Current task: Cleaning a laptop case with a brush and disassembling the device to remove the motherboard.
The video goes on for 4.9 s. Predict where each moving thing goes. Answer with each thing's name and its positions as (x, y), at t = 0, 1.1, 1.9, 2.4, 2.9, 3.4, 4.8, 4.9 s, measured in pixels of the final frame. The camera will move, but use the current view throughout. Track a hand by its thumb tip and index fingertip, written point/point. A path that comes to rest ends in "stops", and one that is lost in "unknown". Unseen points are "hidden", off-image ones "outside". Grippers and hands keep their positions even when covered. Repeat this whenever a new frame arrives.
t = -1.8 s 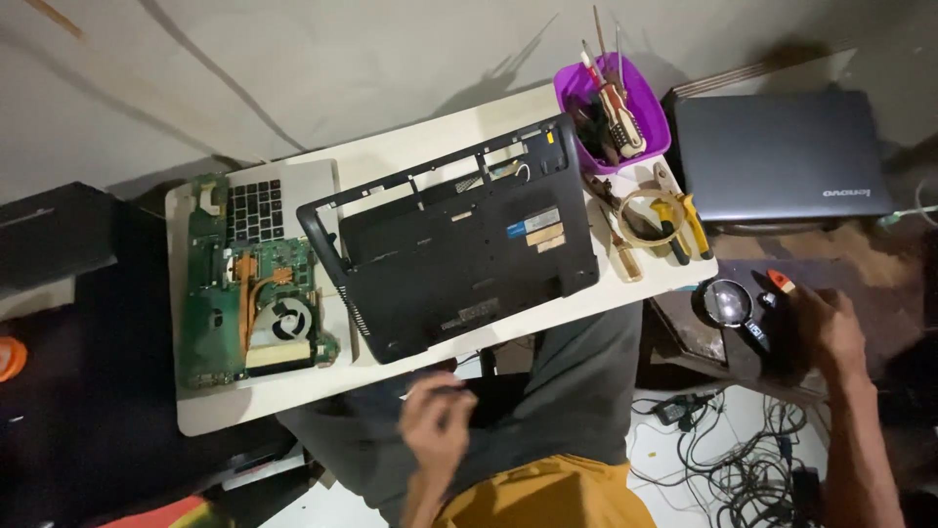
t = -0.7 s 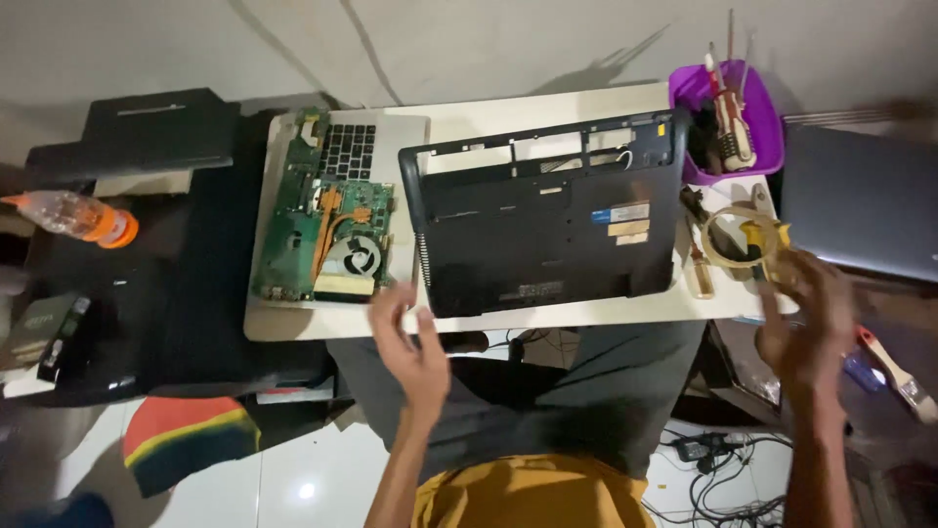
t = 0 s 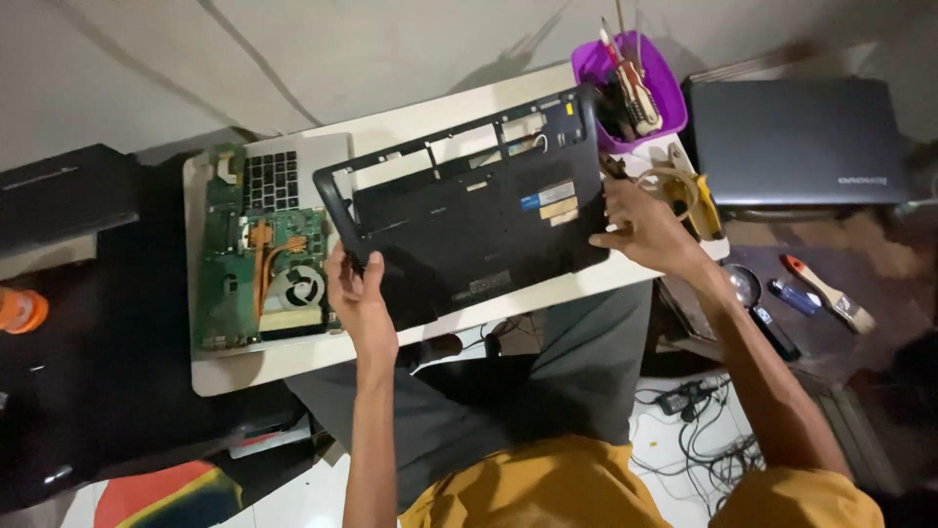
left hand: (377, 249)/(343, 233) (366, 256)/(352, 231) (360, 273)/(327, 244) unknown
right hand: (597, 231)/(601, 180) (599, 245)/(592, 204) (592, 244)/(591, 203) (586, 242)/(585, 220) (588, 242)/(602, 216) (589, 256)/(600, 213) (595, 259)/(604, 223) (594, 260)/(607, 224)

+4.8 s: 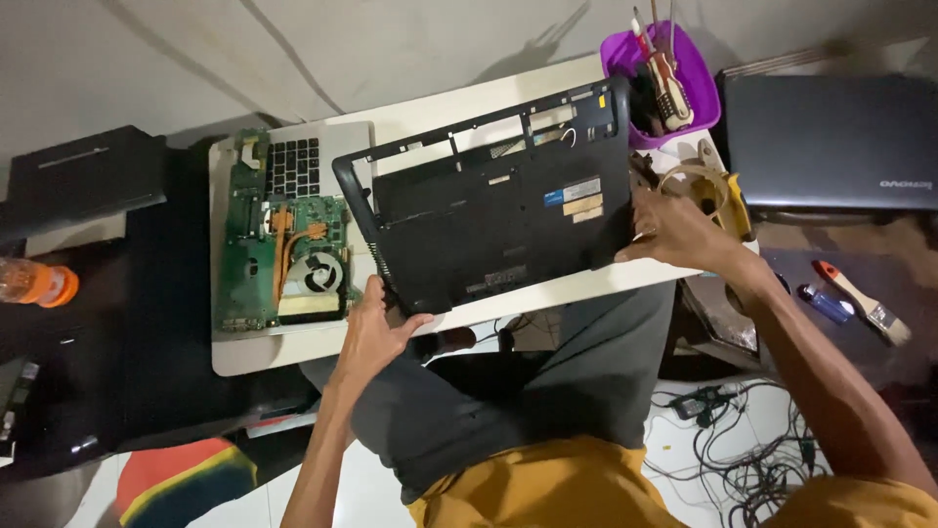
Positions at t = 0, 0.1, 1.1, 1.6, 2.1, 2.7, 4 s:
black laptop case with hinged screen: (488, 201) (488, 200) (499, 193) (516, 219) (512, 248) (519, 260) (522, 269)
left hand: (429, 312)/(396, 288) (430, 312)/(397, 289) (422, 282)/(388, 270) (407, 282)/(388, 254) (324, 307)/(376, 274) (372, 307)/(379, 287) (401, 323)/(392, 261)
right hand: (621, 259)/(633, 222) (619, 259)/(635, 224) (608, 231)/(617, 192) (614, 229)/(622, 193) (609, 233)/(629, 214) (634, 225)/(625, 224) (646, 143)/(618, 127)

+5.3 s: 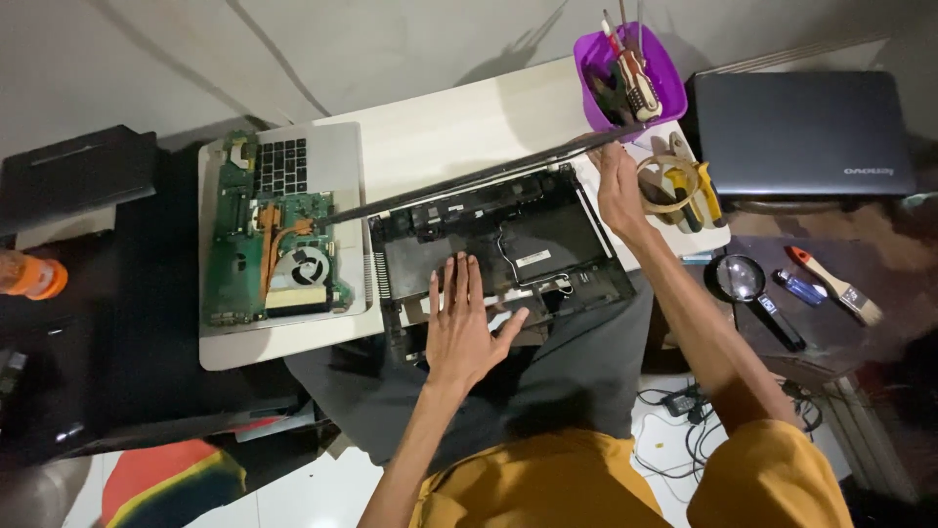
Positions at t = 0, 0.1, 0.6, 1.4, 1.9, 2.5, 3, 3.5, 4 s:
left hand: (529, 311)/(474, 261) (528, 310)/(474, 261) (524, 309)/(472, 260) (524, 312)/(470, 261) (523, 312)/(471, 261) (525, 312)/(469, 263) (520, 307)/(475, 259) (536, 331)/(486, 269) (535, 329)/(494, 272)
right hand: (615, 143)/(589, 116) (613, 138)/(584, 113) (603, 106)/(579, 130) (590, 78)/(589, 130) (588, 74)/(587, 124) (595, 82)/(581, 121) (591, 79)/(590, 125) (588, 57)/(586, 49) (601, 16)/(580, 37)

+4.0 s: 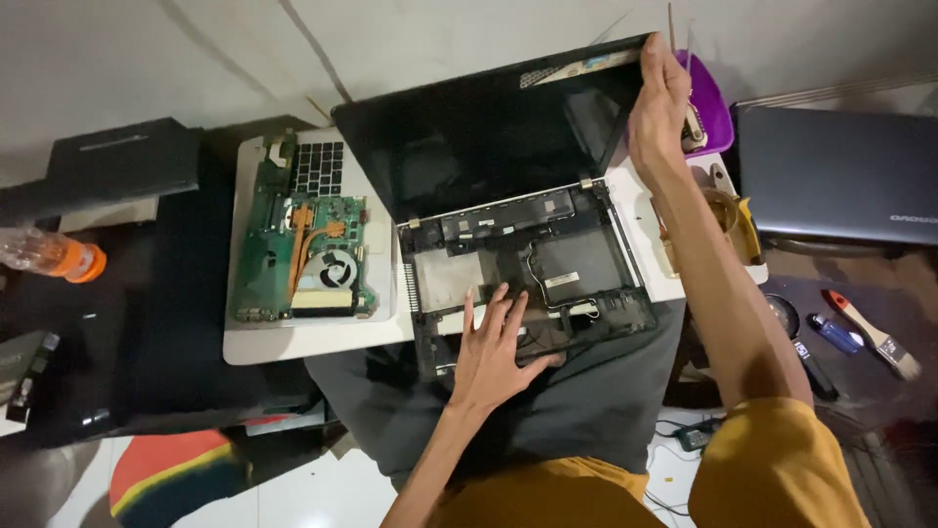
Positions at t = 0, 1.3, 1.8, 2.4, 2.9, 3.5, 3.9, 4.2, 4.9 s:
black laptop case with hinged screen: (523, 271) (515, 253) (517, 247) stops
left hand: (557, 355)/(520, 294) (538, 329)/(517, 325) (517, 301)/(514, 295) (453, 284)/(459, 272) (339, 267)/(267, 257) (353, 242)/(259, 229) (353, 226)/(254, 211) (352, 222)/(255, 207) (341, 226)/(244, 208)
right hand: (655, 48)/(629, 66) (656, 42)/(642, 48) (613, 166)/(619, 160) (584, 262)/(583, 245) (587, 260)/(584, 250) (589, 258)/(585, 248) (590, 259)/(585, 250) stops

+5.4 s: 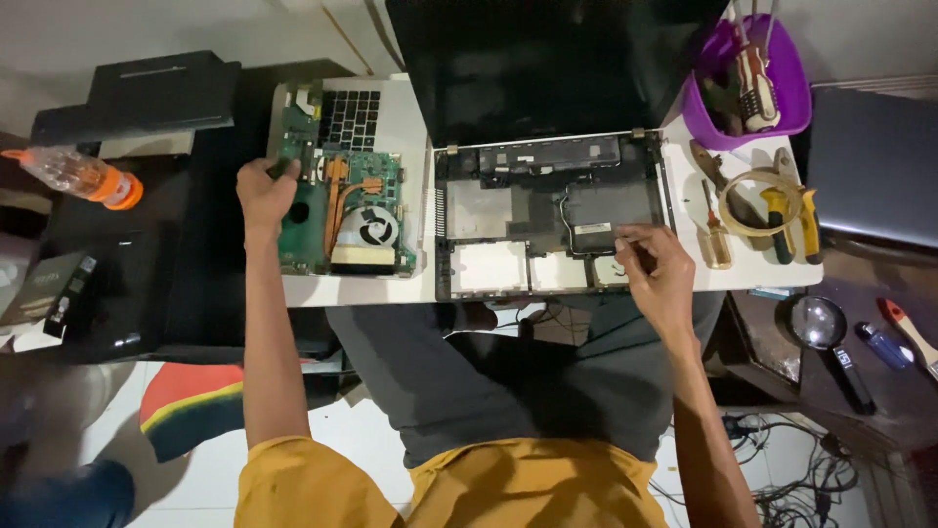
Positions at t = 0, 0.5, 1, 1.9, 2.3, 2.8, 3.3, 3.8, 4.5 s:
green motherboard with fan: (337, 202) (341, 207) (328, 208) (457, 366) (551, 322) (551, 272) (546, 246) (541, 233) (546, 231)
left hand: (296, 156)/(278, 161) (273, 156)/(271, 157) (263, 160)/(264, 163) (435, 261)/(443, 258) (570, 247)/(569, 236) (593, 244)/(607, 250) (573, 229)/(600, 242) (526, 245)/(552, 259) (509, 257)/(542, 271)
right hand: (624, 243)/(623, 231) (622, 239)/(620, 230) (623, 238)/(621, 227) (616, 247)/(620, 238) (616, 249)/(616, 246) (652, 242)/(636, 231) (644, 238)/(638, 224) (637, 242)/(638, 231) (617, 237)/(653, 253)

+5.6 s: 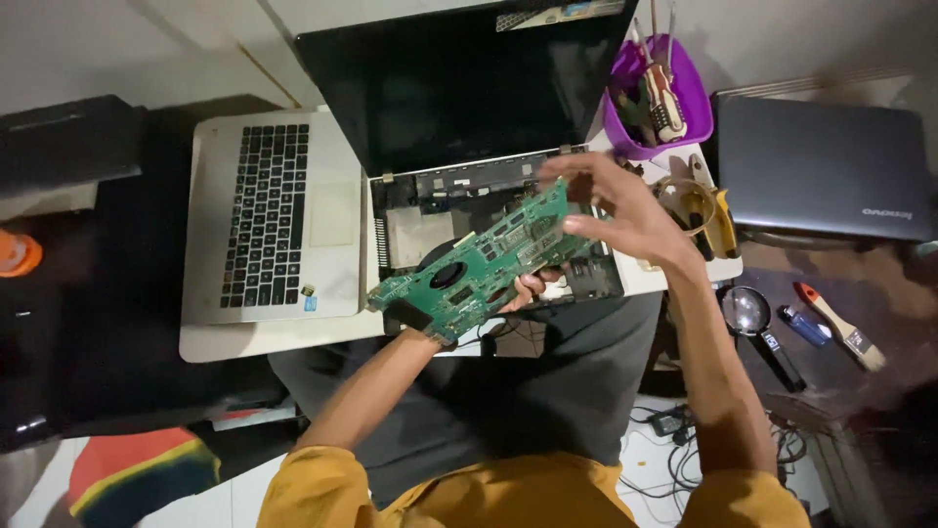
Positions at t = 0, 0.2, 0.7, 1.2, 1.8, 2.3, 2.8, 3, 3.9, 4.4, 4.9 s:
green motherboard with fan: (487, 267) (482, 259) (486, 252) (507, 214) (516, 197) (504, 208) (492, 225) (488, 229) (478, 236) stops
left hand: (461, 253)/(503, 266) (488, 238)/(535, 254) (524, 213)/(575, 233) (557, 262)/(577, 275) (573, 316)/(580, 311) (585, 326)/(586, 310) (586, 330)/(590, 313) (586, 329)/(590, 313) (584, 332)/(588, 317) stops
right hand: (556, 229)/(549, 172) (535, 227)/(516, 187) (524, 206)/(548, 219) (541, 165)/(544, 184) (539, 130)/(546, 150) (501, 140)/(557, 140) (490, 162)/(537, 168) (485, 166)/(536, 169) (477, 177)/(521, 182) (484, 179)/(510, 188) (470, 180)/(519, 188)

